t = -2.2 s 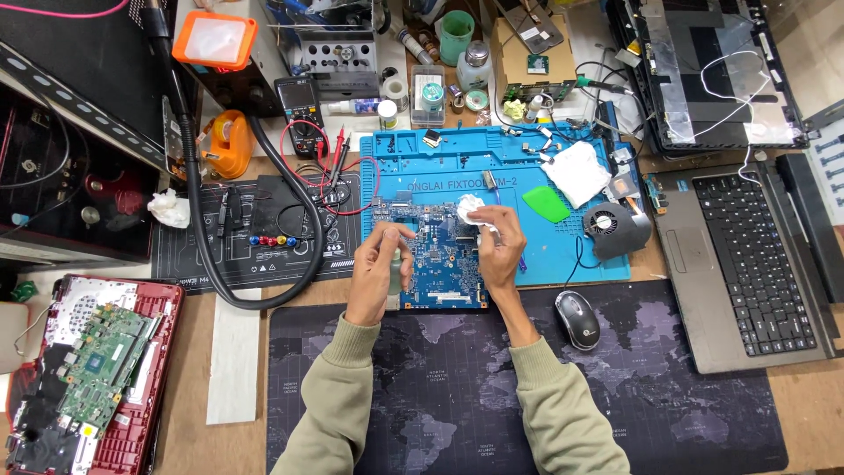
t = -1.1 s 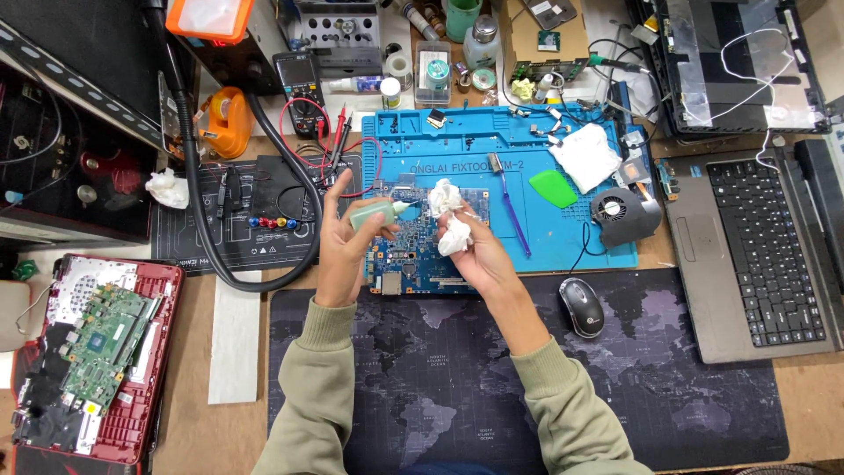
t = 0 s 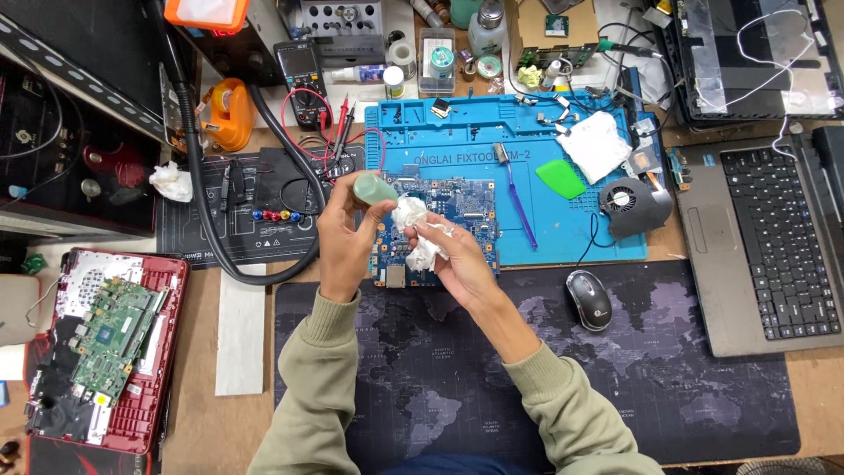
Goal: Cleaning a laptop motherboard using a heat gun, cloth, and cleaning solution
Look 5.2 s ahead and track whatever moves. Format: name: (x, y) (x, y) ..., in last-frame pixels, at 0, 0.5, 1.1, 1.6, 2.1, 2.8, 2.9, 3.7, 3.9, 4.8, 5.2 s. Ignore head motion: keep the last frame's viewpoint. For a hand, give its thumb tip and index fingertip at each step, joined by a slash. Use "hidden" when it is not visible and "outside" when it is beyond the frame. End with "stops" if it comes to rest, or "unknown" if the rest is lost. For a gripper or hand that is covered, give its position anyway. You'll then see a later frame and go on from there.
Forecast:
small green squeeze bottle: (373, 190) (380, 193) (376, 194) (383, 187) (430, 154) hidden hidden (481, 73) stops
crumpled white cleaning tissue: (417, 231) (415, 234) (414, 234) (425, 225) (491, 184) (491, 186) (492, 186) (495, 187) (490, 189) (405, 170) (399, 165)
left hand: (396, 201)/(378, 170) (405, 202)/(387, 174) (397, 201)/(385, 182) (403, 197)/(385, 172) (433, 163)/(417, 159) (486, 75)/(488, 59) (484, 79)/(485, 62) (403, 110)/(409, 92) (370, 185)/(372, 170) (397, 221)/(379, 190) (398, 221)/(380, 190)
right hand: (420, 225)/(421, 216) (413, 225)/(412, 215) (412, 227)/(413, 216) (424, 214)/(426, 207) (495, 181)/(494, 168) (496, 187)/(495, 170) (495, 186)/(496, 169) (498, 187)/(497, 170) (494, 188)/(495, 172) (413, 193)/(399, 172) (409, 188)/(392, 168)

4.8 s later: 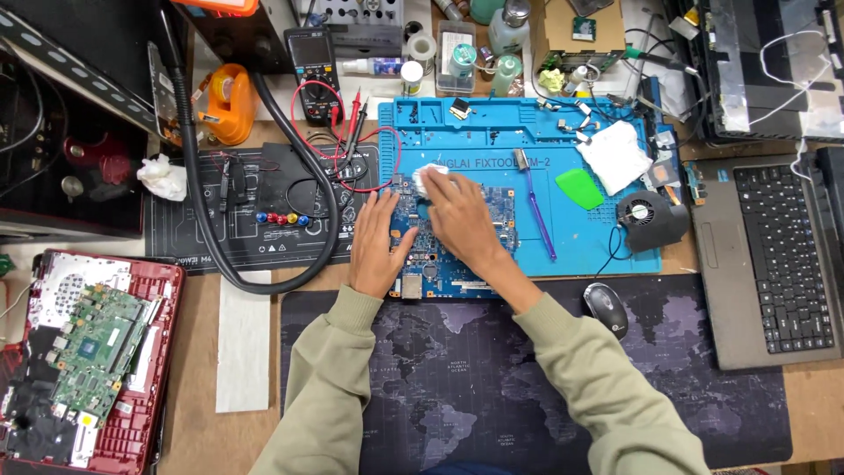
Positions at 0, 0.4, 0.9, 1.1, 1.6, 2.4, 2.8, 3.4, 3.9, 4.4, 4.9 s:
crumpled white cleaning tissue: (429, 177) (421, 171) (474, 170) (425, 194) (448, 196) (432, 200) (432, 198) (441, 206) (437, 220) (414, 202) (413, 204)
right hand: (436, 201)/(421, 178) (431, 195)/(413, 174) (483, 185)/(472, 171) (438, 207)/(421, 196) (462, 216)/(444, 202) (446, 216)/(430, 204) (450, 209)/(427, 200) (452, 211)/(440, 210) (450, 228)/(441, 226) (422, 209)/(417, 207) (421, 208)/(417, 207)

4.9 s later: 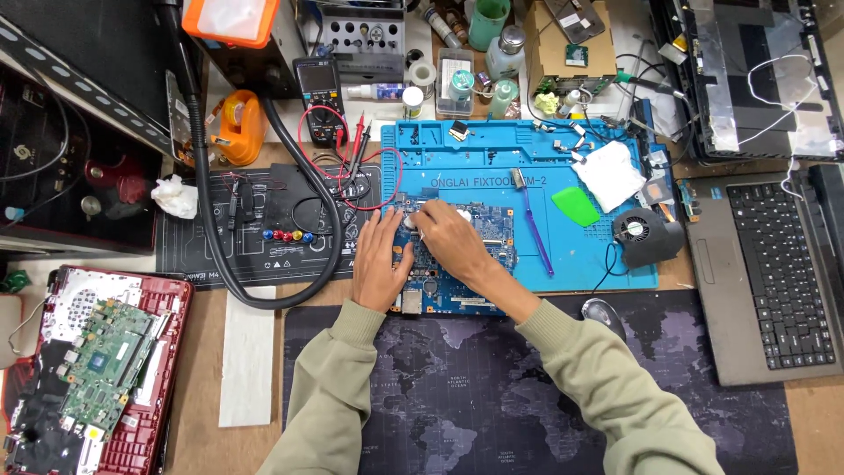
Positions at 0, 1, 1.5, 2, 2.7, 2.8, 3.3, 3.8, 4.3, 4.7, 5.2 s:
crumpled white cleaning tissue: (413, 220) (413, 233) (462, 218) (440, 233) (415, 227) (413, 229) (468, 202) (481, 203) (473, 213) (468, 220) (465, 216)
right hand: (421, 224)/(417, 223) (418, 229)/(413, 227) (466, 222)/(462, 218) (445, 234)/(442, 235) (421, 225)/(415, 223) (421, 230)/(417, 230) (474, 205)/(469, 203) (484, 206)/(481, 204) (474, 214)/(474, 214) (470, 224)/(467, 224) (469, 219)/(464, 216)

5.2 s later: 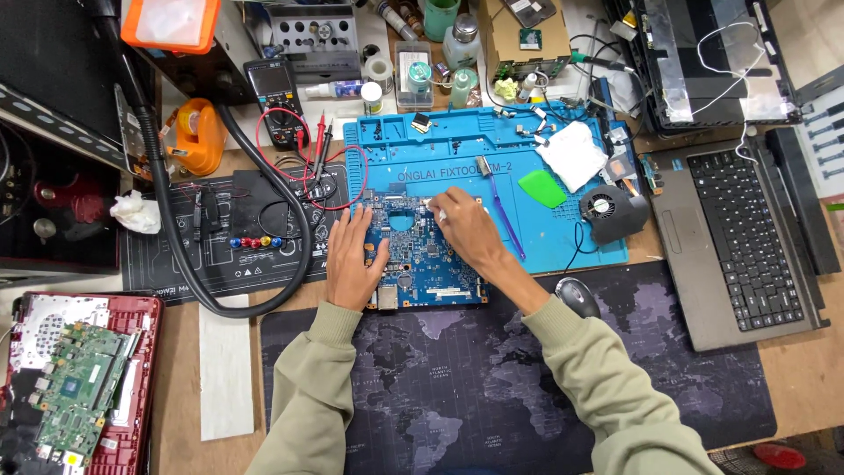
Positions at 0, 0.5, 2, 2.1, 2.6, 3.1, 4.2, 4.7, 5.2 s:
crumpled white cleaning tissue: (434, 207) (432, 205) (517, 142) stops
purple-blue toothbrush: (502, 211) (502, 211) (443, 245) (474, 225) (473, 244) (463, 276) (480, 211) (430, 291) (490, 272)
blue laptop motherboard: (422, 252) (422, 252) (422, 252) (422, 252) (422, 252) (422, 252) (420, 235) stops
left hand: (387, 241)/(372, 211) (387, 241)/(372, 210) (386, 241)/(371, 212) (385, 241)/(371, 212) (384, 241)/(372, 213) (383, 240)/(372, 212) (358, 237)/(355, 215) (373, 241)/(361, 213) (379, 245)/(366, 215)
right hand: (437, 209)/(432, 208) (438, 205)/(433, 204) (463, 268)/(450, 257) (488, 246)/(480, 235) (487, 269)/(475, 259) (477, 301)/(470, 294) (488, 225)/(473, 227) (459, 323)/(443, 291) (508, 307)/(497, 273)

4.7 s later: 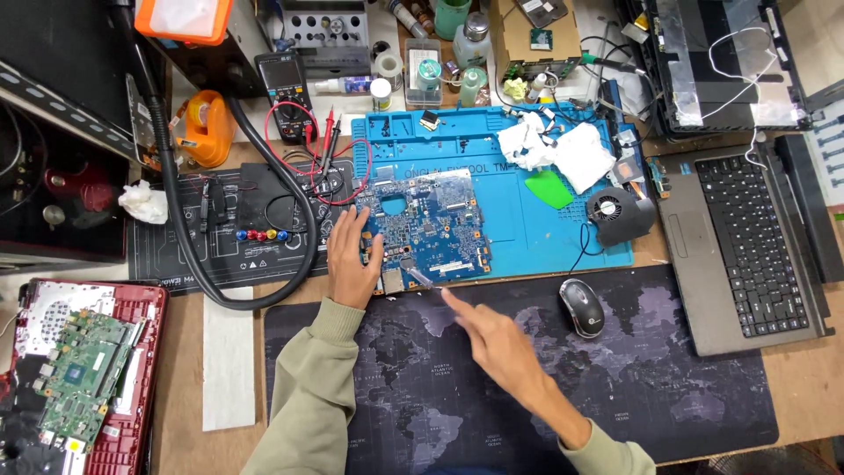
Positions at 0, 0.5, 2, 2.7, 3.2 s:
purple-blue toothbrush: (435, 289) (495, 272) (399, 279) (418, 264) (445, 239)
left hand: (379, 238)/(367, 210) (384, 243)/(372, 212) (361, 241)/(371, 212) stops
right hand: (463, 322)/(448, 290) (512, 308)/(502, 273) (424, 297)/(395, 278) (441, 280)/(414, 259) (468, 267)/(444, 240)

